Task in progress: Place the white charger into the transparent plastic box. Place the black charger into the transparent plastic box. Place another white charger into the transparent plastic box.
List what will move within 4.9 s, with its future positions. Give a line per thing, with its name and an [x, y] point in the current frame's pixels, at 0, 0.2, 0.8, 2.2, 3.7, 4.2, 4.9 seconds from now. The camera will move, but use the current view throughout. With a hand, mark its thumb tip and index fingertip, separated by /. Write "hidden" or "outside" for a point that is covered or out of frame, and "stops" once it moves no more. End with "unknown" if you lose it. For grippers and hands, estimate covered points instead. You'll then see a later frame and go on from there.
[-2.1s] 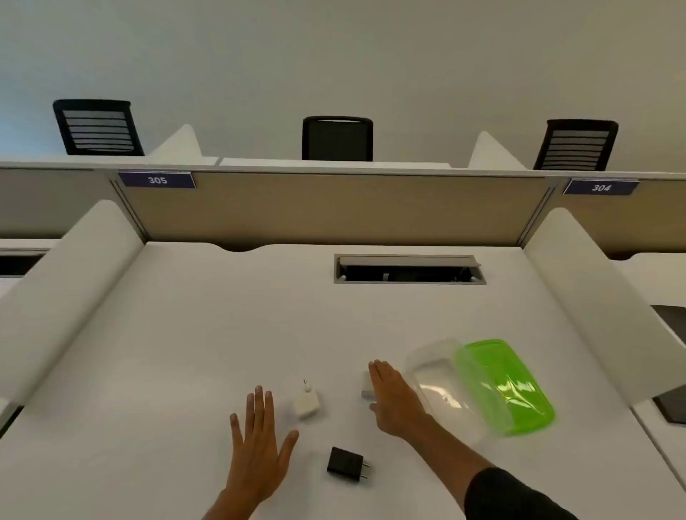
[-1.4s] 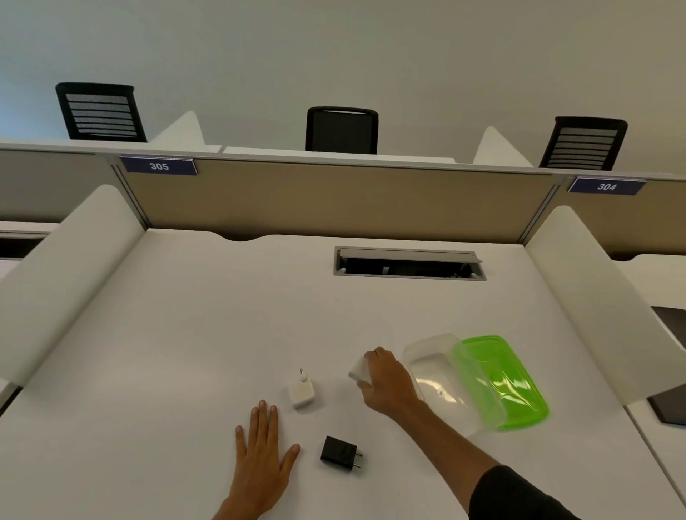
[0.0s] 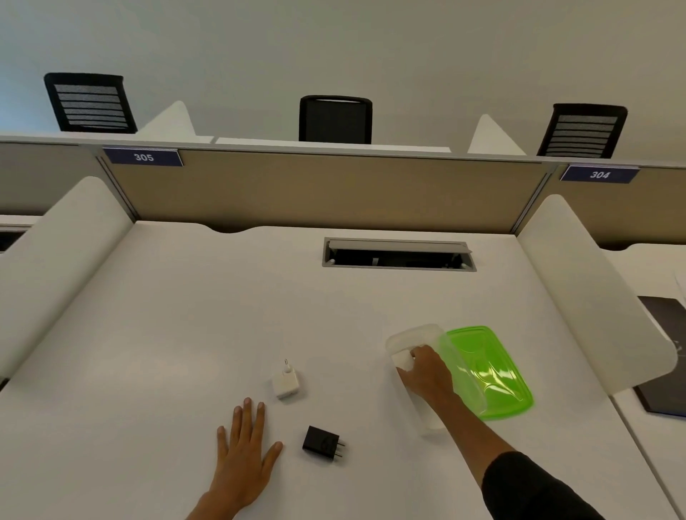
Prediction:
black charger: [320, 443] [320, 443] [318, 441] [421, 348] [424, 356] stops
white charger: [285, 383] [285, 383] [285, 383] [285, 383] [282, 392] [320, 364] [430, 387]
right hand: [393, 366]/[415, 356] [402, 350]/[417, 342] [316, 456]/[326, 421] [422, 358]/[430, 354] [298, 399]/[284, 374] [319, 376]/[324, 351] [423, 397]/[439, 381]

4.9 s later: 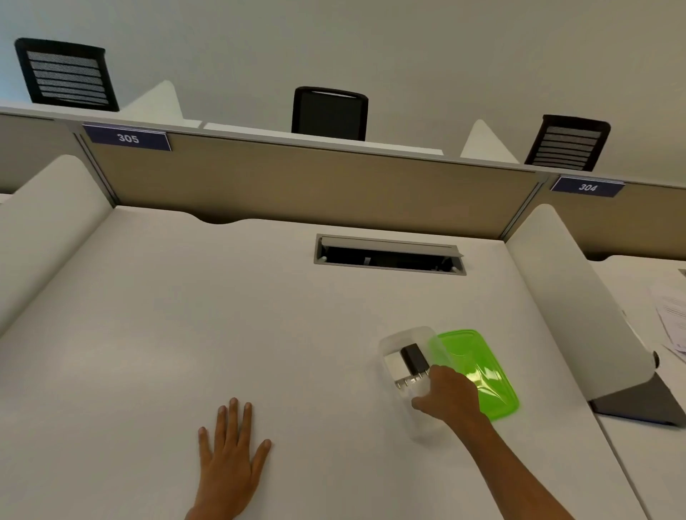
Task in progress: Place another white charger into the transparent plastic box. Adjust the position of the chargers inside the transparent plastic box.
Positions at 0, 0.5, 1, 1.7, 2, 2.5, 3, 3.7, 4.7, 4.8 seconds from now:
white charger: [397, 367] [397, 367] [397, 367] [397, 367] [390, 369] [343, 391] [322, 394] stops
black charger: [414, 359] [414, 359] [414, 359] [414, 359] [406, 358] [346, 367] [323, 368] stops
white charger: [421, 390] [419, 402] [422, 408] [422, 408] [420, 406] [387, 392] [367, 386] stops
transparent plastic box: [421, 382] [421, 382] [421, 382] [426, 380] [421, 379] [372, 378] [345, 376] [349, 382] stops
green plastic lid: [475, 374] [475, 374] [475, 374] [475, 374] [475, 374] [475, 374] [475, 374] [474, 373] [422, 305] [403, 309]
left hand: [265, 439]/[240, 410] [263, 441]/[238, 406] [315, 407]/[296, 378] [388, 359]/[375, 336] [383, 369]/[372, 348] [329, 396]/[317, 389] [303, 402]/[293, 397] [298, 394]/[290, 387] [322, 361]/[308, 336] [328, 355]/[311, 324]
right hand: [414, 401]/[430, 385] [412, 410]/[429, 390] [427, 380]/[444, 377] [465, 411]/[472, 401] [462, 406]/[465, 391] [419, 361]/[413, 351] [394, 349]/[387, 341] [460, 428]/[467, 411] [469, 313]/[473, 308] [462, 305]/[463, 299]

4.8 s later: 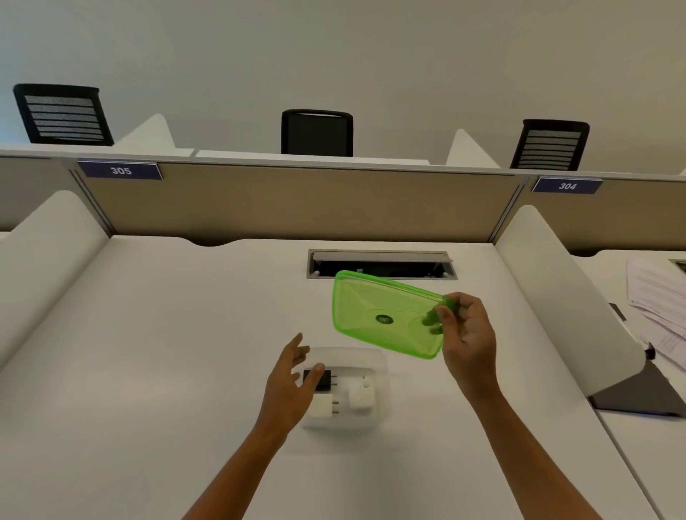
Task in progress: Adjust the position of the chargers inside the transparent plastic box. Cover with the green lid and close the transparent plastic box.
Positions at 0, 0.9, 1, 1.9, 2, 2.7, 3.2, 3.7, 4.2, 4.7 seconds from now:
green plastic lid: [390, 315] [346, 381] [346, 381] [342, 383] [341, 383] [339, 384] [340, 383] [340, 384] [340, 385] [340, 378]
left hand: [319, 366]/[301, 336] [303, 399]/[300, 371] [302, 400]/[300, 371] [300, 361]/[299, 353] [300, 354]/[300, 354] [299, 354]/[298, 358] [301, 405]/[291, 404] stops
right hand: [444, 307]/[444, 301] [371, 364]/[391, 345] [370, 364]/[389, 347] [380, 358]/[387, 350] [383, 358]/[388, 351] [381, 360]/[389, 350] [378, 405]/[389, 409] [377, 405]/[388, 407] [377, 405]/[389, 408] [378, 399]/[388, 401]

